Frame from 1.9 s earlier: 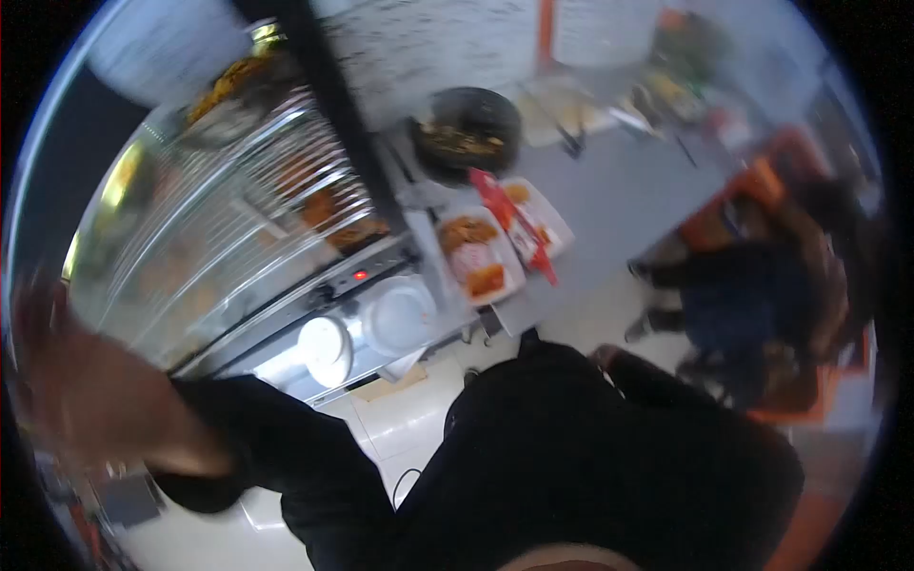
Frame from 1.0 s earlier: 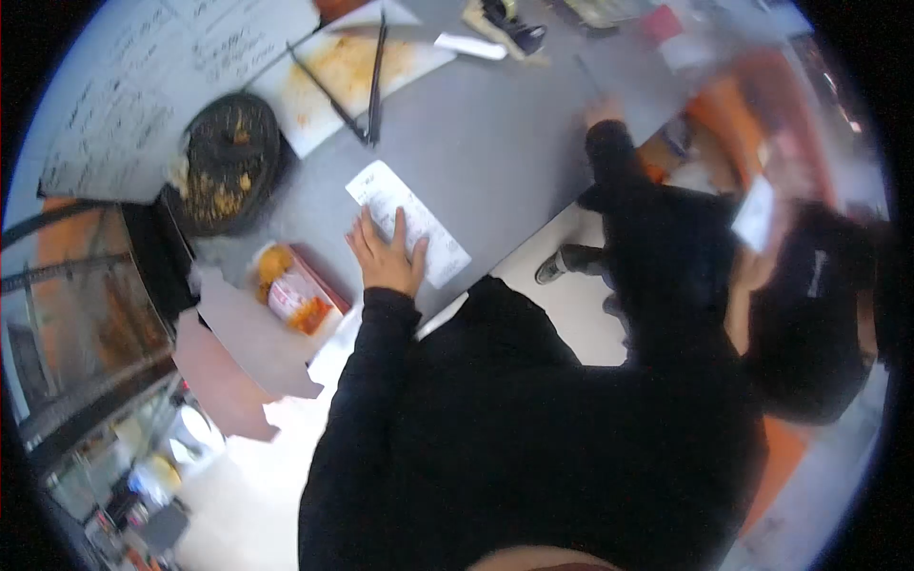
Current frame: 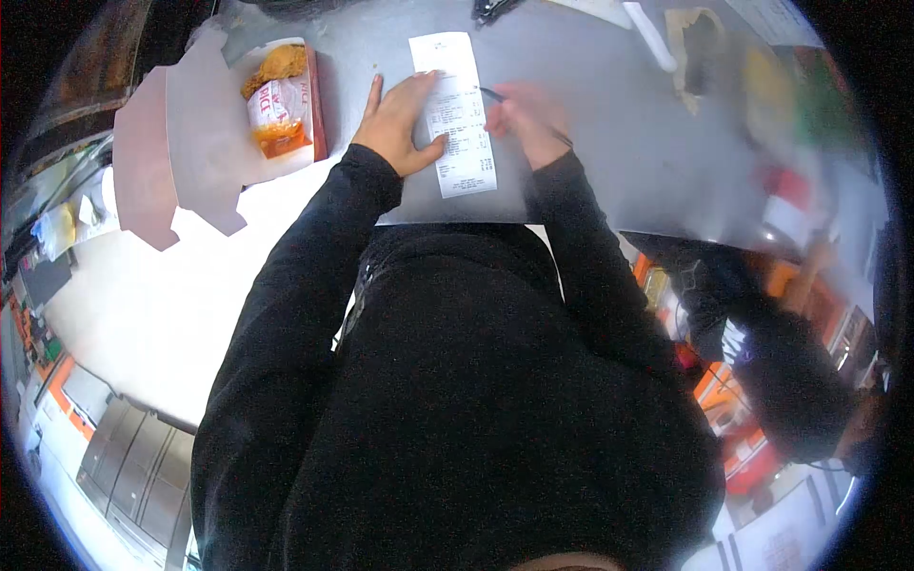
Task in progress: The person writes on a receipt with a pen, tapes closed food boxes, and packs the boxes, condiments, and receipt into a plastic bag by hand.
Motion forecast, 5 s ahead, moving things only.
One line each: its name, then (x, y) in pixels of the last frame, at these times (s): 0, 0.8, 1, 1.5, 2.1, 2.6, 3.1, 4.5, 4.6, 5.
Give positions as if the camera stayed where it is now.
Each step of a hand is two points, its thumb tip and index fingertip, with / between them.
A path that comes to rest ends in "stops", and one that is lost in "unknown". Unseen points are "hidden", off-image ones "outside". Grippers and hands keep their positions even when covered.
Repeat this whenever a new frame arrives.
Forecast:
right hand: (504, 100)/(495, 93) (478, 100)/(491, 96) (477, 113)/(491, 108) (476, 112)/(489, 108) (477, 116)/(490, 113) stops

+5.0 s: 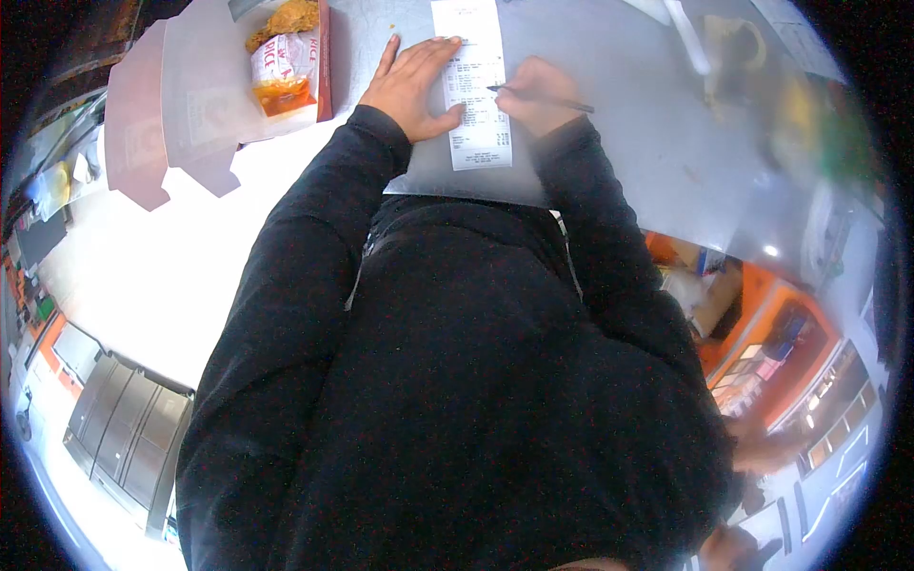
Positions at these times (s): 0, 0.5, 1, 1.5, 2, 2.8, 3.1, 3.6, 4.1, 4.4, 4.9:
black pen: (541, 97) (540, 96) (541, 99) (533, 120) (545, 118) (545, 124) (546, 124) (546, 126) (550, 127) (549, 126) (571, 105)
right hand: (498, 94)/(514, 91) (496, 92)/(510, 90) (496, 97)/(512, 92) (489, 113)/(504, 109) (505, 109)/(520, 107) (504, 120)/(517, 116) (505, 121)/(519, 116) (506, 125)/(521, 120) (509, 129)/(521, 123) (509, 127)/(523, 122) (521, 99)/(531, 97)

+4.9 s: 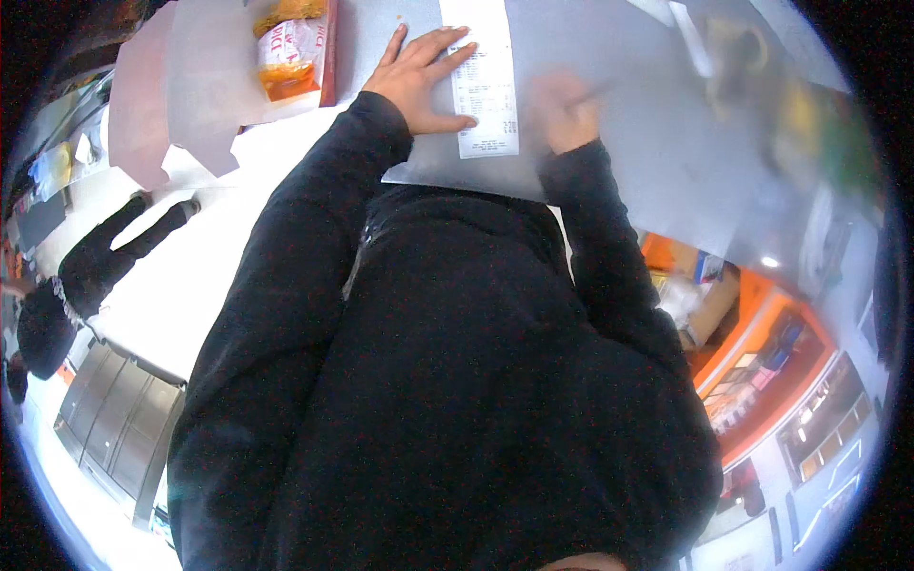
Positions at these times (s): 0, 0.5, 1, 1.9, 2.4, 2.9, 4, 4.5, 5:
white paper receipt: (483, 74) (479, 71) (482, 71) (475, 48) stops
black pen: (574, 100) (473, 88) (458, 91) (446, 70) stops
red cardboard food box: (290, 51) (290, 51) (290, 51) (291, 50) (309, 125) (326, 125) (330, 139) (339, 139) (331, 136)
left hand: (468, 117)/(477, 47) (461, 112)/(467, 39) (459, 109)/(464, 42) (293, 75)/(254, 68) (333, 184)/(274, 132) (273, 170)/(252, 154) (255, 174)/(257, 175) (280, 177)/(259, 170) (306, 203)/(255, 151)
right hand: (524, 92)/(535, 90) (520, 73)/(538, 62) (537, 220)/(549, 242) (526, 217)/(526, 196) (328, 104)/(352, 41) (318, 93)/(344, 73) (350, 94)/(374, 74) (357, 97)/(374, 76) (357, 136)/(361, 64)

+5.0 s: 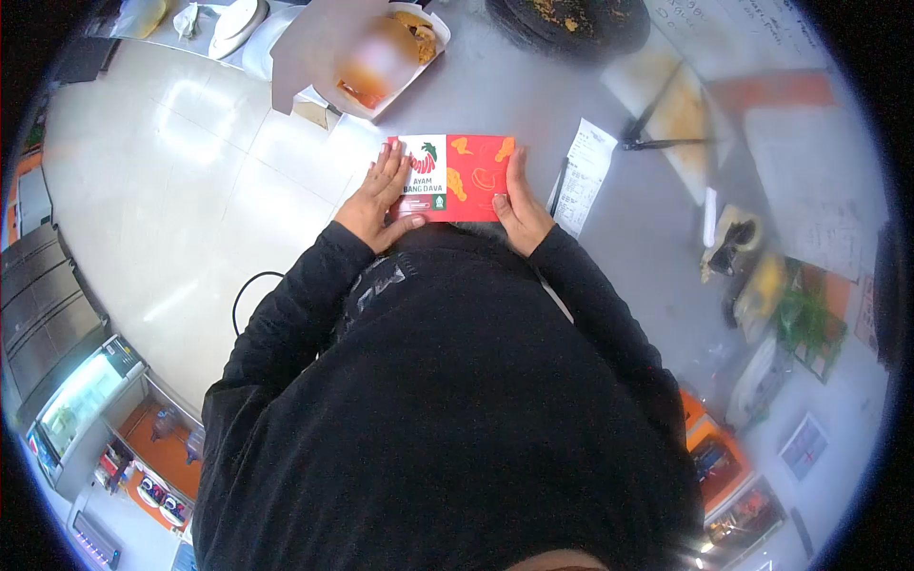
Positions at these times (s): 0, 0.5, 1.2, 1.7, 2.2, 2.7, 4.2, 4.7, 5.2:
black pen: (558, 188) (558, 188) (536, 177) (519, 169) (539, 174) (556, 172) (547, 178) stops
red cardboard food box: (451, 178) (451, 178) (451, 174) (465, 171) (467, 166) (465, 160) (466, 156) (478, 134) (476, 134)
left hand: (421, 222)/(409, 154) (415, 220)/(428, 178) (416, 216)/(431, 182) (451, 215)/(478, 157) (456, 209)/(481, 153) (462, 206)/(486, 154) (469, 201)/(486, 151) (479, 179)/(482, 157) (472, 181)/(479, 169)
right hand: (490, 196)/(522, 147) (497, 215)/(490, 175) (496, 210)/(480, 179) (509, 204)/(506, 172) (524, 182)/(532, 168) (557, 167)/(558, 169) (719, 263)/(719, 267) (488, 178)/(511, 163) (491, 179)/(509, 177)

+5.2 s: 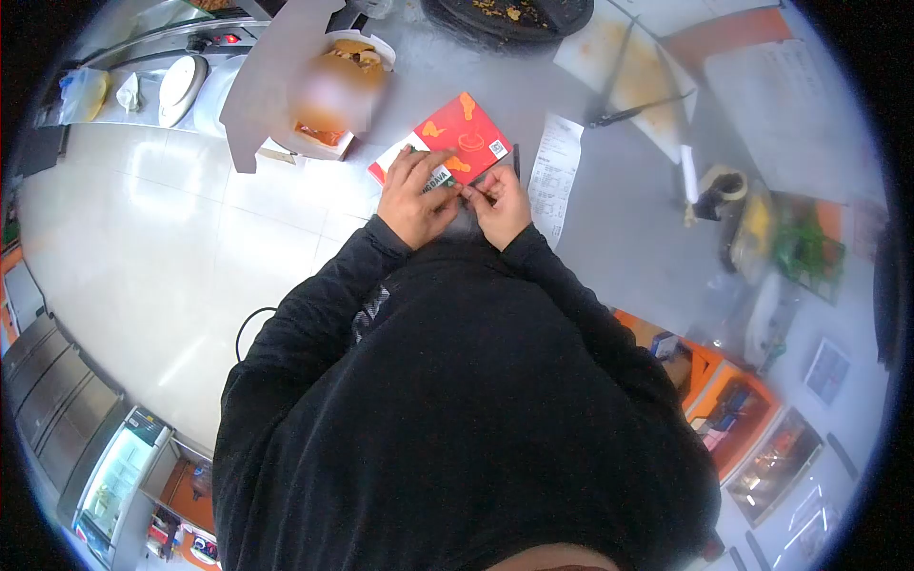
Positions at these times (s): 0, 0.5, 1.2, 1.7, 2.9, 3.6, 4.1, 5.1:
red cardboard food box: (443, 148) (436, 166) stops
red cardboard food box: (337, 94) (331, 95) (361, 113) (360, 113) (333, 118) (345, 115) (349, 114) (363, 109)
left hand: (449, 200)/(454, 187) (286, 144)/(232, 126) (321, 149)/(275, 143) (309, 141)/(270, 140) (293, 148)/(294, 146) (328, 170)/(320, 130) (315, 172)/(311, 138) (353, 152)/(338, 129)
right hand: (467, 189)/(485, 183) (341, 24)/outside (366, 88)/(374, 72) (370, 90)/(383, 74) (379, 98)/(392, 95) (396, 124)/(365, 90) (402, 116)/(360, 106) (398, 105)/(405, 79)

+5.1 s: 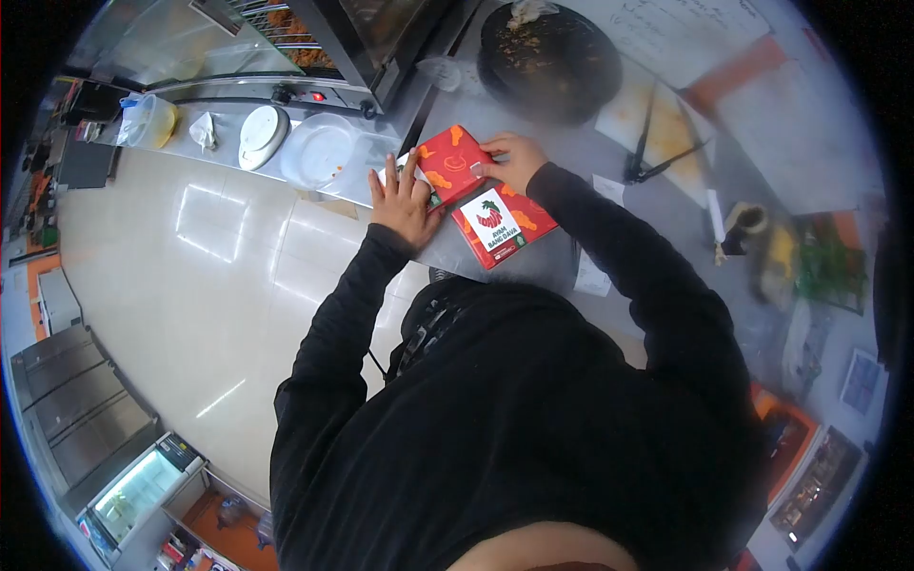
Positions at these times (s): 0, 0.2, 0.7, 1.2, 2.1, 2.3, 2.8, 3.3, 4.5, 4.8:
red cardboard food box: (436, 173) (436, 173) (434, 172) (428, 175) (429, 173) (428, 174) (440, 177) (641, 218) (686, 256) (686, 255)
left hand: (436, 210)/(423, 190) (442, 218)/(435, 176) (446, 214)/(453, 157) (435, 216)/(452, 157) (445, 211)/(451, 162) (444, 210)/(451, 162) (442, 208)/(456, 158) (627, 251)/(665, 198) (677, 286)/(701, 265) (680, 286)/(697, 265)
right hand: (475, 172)/(478, 149) (475, 167)/(481, 156) (471, 163)/(475, 154) (476, 176)/(460, 164) (469, 162)/(472, 156) (468, 155)/(472, 154) (477, 152)/(484, 149) (744, 233)/(745, 239) (713, 275)/(713, 269) (691, 281)/(712, 260)

